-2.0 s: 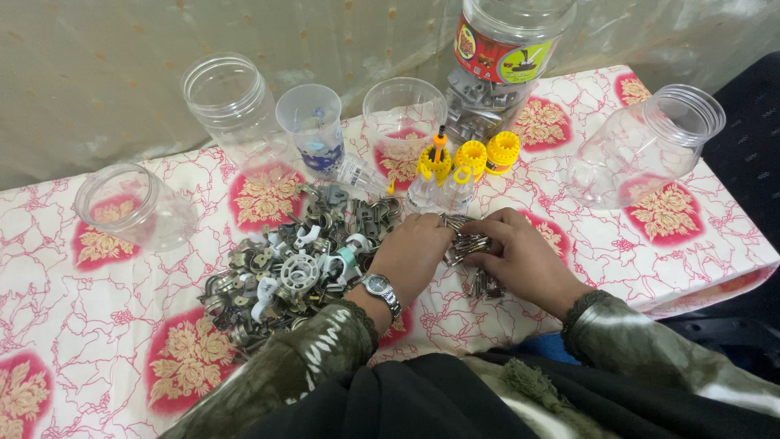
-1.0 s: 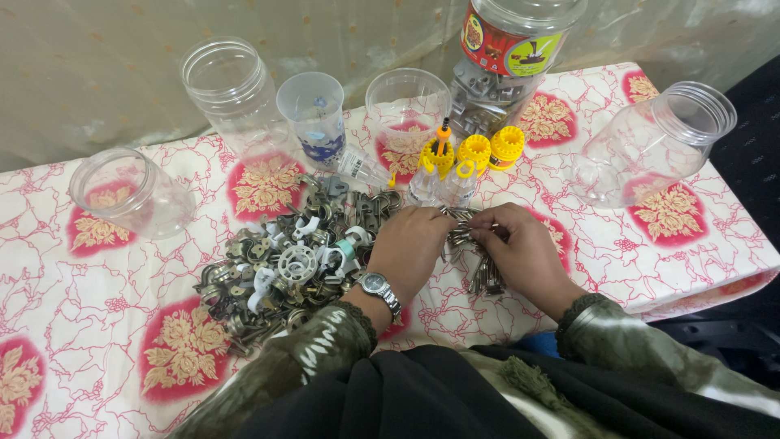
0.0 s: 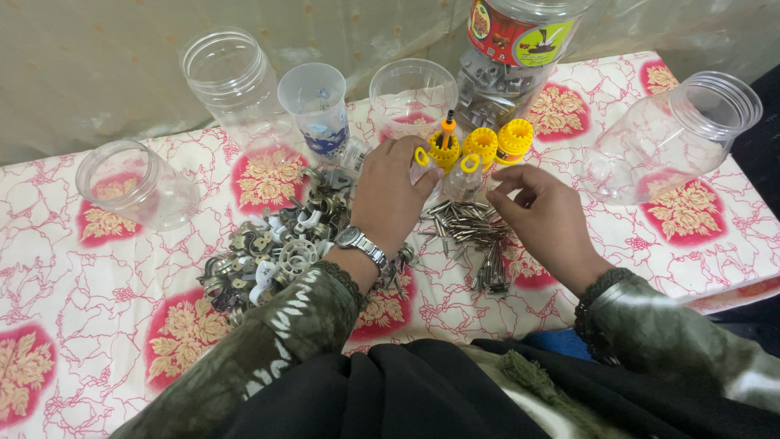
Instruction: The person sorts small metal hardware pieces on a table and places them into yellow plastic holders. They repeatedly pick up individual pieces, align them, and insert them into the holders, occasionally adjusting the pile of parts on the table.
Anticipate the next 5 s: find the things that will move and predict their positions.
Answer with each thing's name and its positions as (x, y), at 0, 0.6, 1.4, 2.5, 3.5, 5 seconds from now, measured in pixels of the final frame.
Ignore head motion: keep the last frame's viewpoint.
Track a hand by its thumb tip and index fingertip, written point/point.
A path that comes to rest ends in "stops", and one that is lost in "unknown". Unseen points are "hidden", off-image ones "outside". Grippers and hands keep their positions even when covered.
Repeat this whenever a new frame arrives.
yellow bit holder: (480, 146) (480, 146) (480, 146) (480, 146) (469, 171) (461, 188)
clear cover with yellow loop: (463, 180) (528, 158) (560, 161) stops
clear cover with yellow loop: (425, 177) (443, 172) (504, 183) (543, 171) stops
pile of metal screwdriver bits: (473, 235) (473, 235) (473, 235) (453, 231) (481, 236) (474, 239)
left hand: (435, 174)/(425, 147) (457, 174)/(444, 143) (511, 184)/(499, 136) (460, 176)/(439, 139) (448, 209)/(444, 191) (452, 254)/(452, 221)
right hand: (492, 198)/(498, 179) (533, 164)/(564, 141) (496, 212)/(515, 159) (456, 246)/(461, 199) (486, 186)/(478, 178) (469, 264)/(466, 212)

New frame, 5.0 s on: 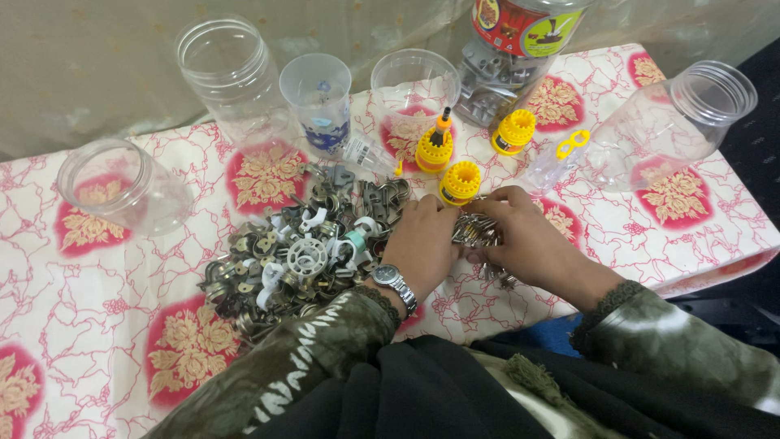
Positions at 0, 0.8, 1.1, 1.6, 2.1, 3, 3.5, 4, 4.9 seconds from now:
yellow bit holder: (459, 184) (459, 184) (459, 184) (464, 176) (462, 174) (457, 182) (450, 177) (445, 176) (443, 183)
metal screwdriver bit: hidden hidden hidden (501, 183) (500, 181) (472, 170) (468, 164) hidden hidden
metal screwdriver bit: hidden hidden hidden hidden hidden hidden hidden (479, 208) (465, 178)
left hand: (455, 251)/(454, 216) (452, 239)/(454, 215) (458, 223)/(451, 216) (481, 183)/(444, 123) (477, 181)/(458, 155) (465, 188)/(450, 162) (455, 183)/(444, 152) (446, 192)/(434, 155) (447, 198)/(433, 166)
right hand: (473, 260)/(468, 207) (479, 242)/(474, 229) (489, 221)/(484, 211) (500, 193)/(503, 182) (505, 188)/(502, 180) (484, 167)/(479, 160) (485, 174)/(478, 158) (473, 219)/(464, 213) (470, 187)/(469, 177)

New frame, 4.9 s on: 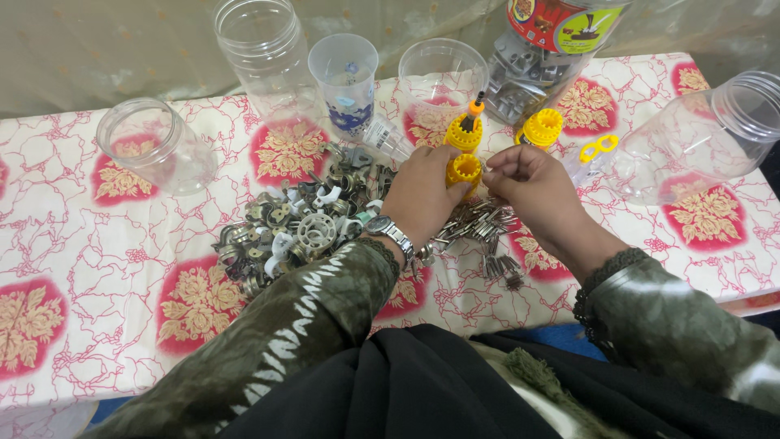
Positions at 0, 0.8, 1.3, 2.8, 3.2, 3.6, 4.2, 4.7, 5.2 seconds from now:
metal screwdriver bit: hidden hidden hidden hidden (495, 207) (499, 198) (478, 169) hidden hidden
left hand: (465, 186)/(455, 154) (465, 187)/(453, 156) (464, 187)/(449, 148) (461, 193)/(451, 153) (455, 199)/(454, 152) (460, 195)/(450, 156) stops
right hand: (490, 179)/(490, 168) (491, 178)/(486, 155) (487, 218)/(475, 205) (489, 204)/(483, 193) (483, 220)/(481, 213) (492, 202)/(493, 201) (488, 174)/(480, 165) (497, 184)/(494, 171) (496, 209)/(488, 203)

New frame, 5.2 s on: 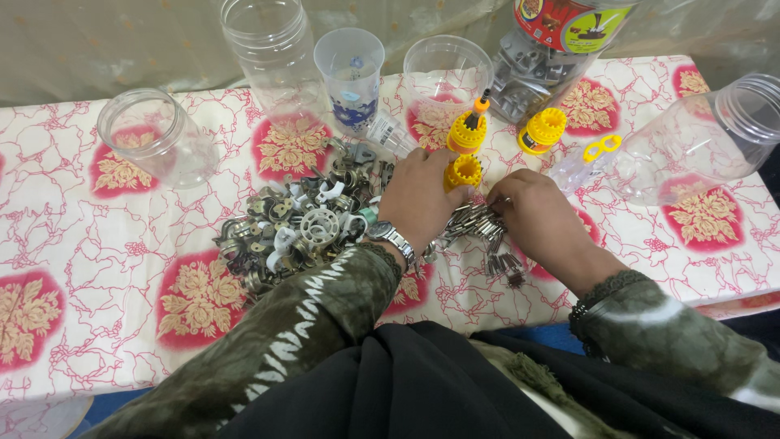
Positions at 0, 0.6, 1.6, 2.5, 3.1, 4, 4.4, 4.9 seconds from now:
pile of metal screwdriver bits: (477, 227) (477, 227) (477, 227) (480, 213) stops
metal screwdriver bit: (502, 200) (499, 171) (482, 164) hidden hidden hidden hidden hidden
metal screwdriver bit: hidden hidden hidden hidden (508, 186) (488, 164) (483, 158) (480, 156)
left hand: (466, 193)/(453, 156) (460, 195)/(444, 153) (458, 198)/(448, 161) (460, 193)/(442, 135) (446, 201)/(437, 202) (458, 167)/(451, 142) (466, 171)/(458, 156) (466, 165)/(459, 154)
right hand: (500, 208)/(493, 202) (504, 173)/(493, 172) (484, 170)/(483, 162) (494, 221)/(482, 190) (502, 198)/(501, 192) (503, 174)/(501, 167) (492, 156)/(494, 146) (488, 157)/(490, 149)

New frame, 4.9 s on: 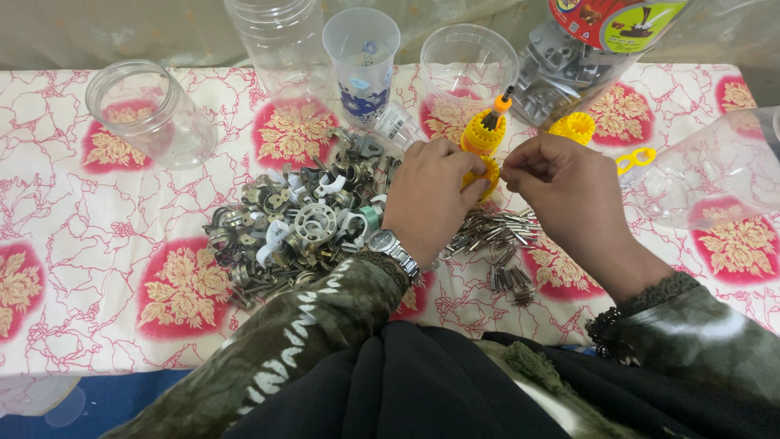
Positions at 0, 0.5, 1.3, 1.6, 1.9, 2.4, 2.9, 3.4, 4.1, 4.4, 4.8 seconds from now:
metal screwdriver bit: hidden hidden hidden hidden hidden (519, 191) (509, 188) (498, 179) hidden hidden hidden
metal screwdriver bit: hidden hidden hidden hidden hidden (463, 184) (454, 194) (456, 199) (490, 185) (491, 182) (497, 191)
left hand: (485, 185)/(477, 171) (484, 182)/(477, 169) (465, 219)/(452, 207) (468, 228)/(458, 218) (472, 212)/(461, 213) (456, 193)/(447, 189) (459, 203)/(444, 195) (464, 206)/(445, 196) (479, 185)/(477, 173) (474, 177)/(476, 165) (490, 190)/(484, 185)
right hand: (510, 176)/(514, 168) (510, 174)/(514, 164) (505, 235)/(504, 210) (490, 240)/(481, 216) (509, 225)/(508, 218) (532, 189)/(529, 172) (523, 193)/(516, 174) (505, 181)/(513, 158) (503, 198)/(499, 193) (506, 195)/(498, 193) (504, 202)/(498, 196)

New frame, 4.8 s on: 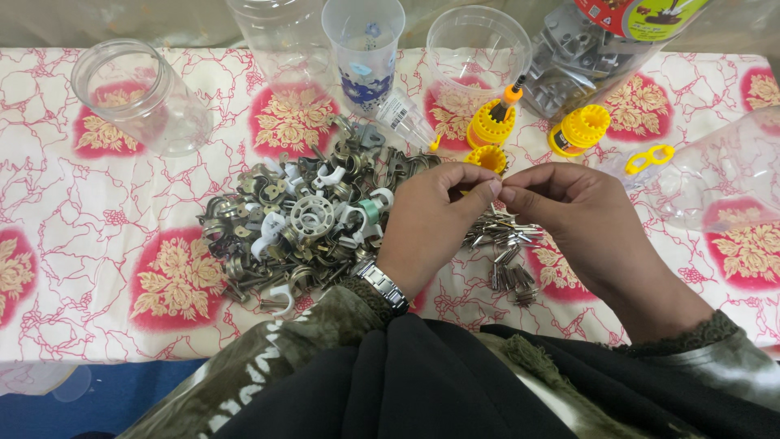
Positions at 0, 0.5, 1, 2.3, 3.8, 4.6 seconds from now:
metal screwdriver bit: (501, 184) (513, 172) (501, 174) hidden hidden hidden
left hand: (493, 184)/(487, 178) (471, 186)/(465, 169) (452, 188)/(453, 171) (472, 209)/(460, 206) (481, 175)/(469, 175) (467, 188)/(456, 183)
right hand: (508, 196)/(502, 189) (523, 171)/(524, 160) (509, 183)/(512, 167) (494, 226)/(495, 215) (540, 180)/(543, 172) (530, 165)/(532, 154)

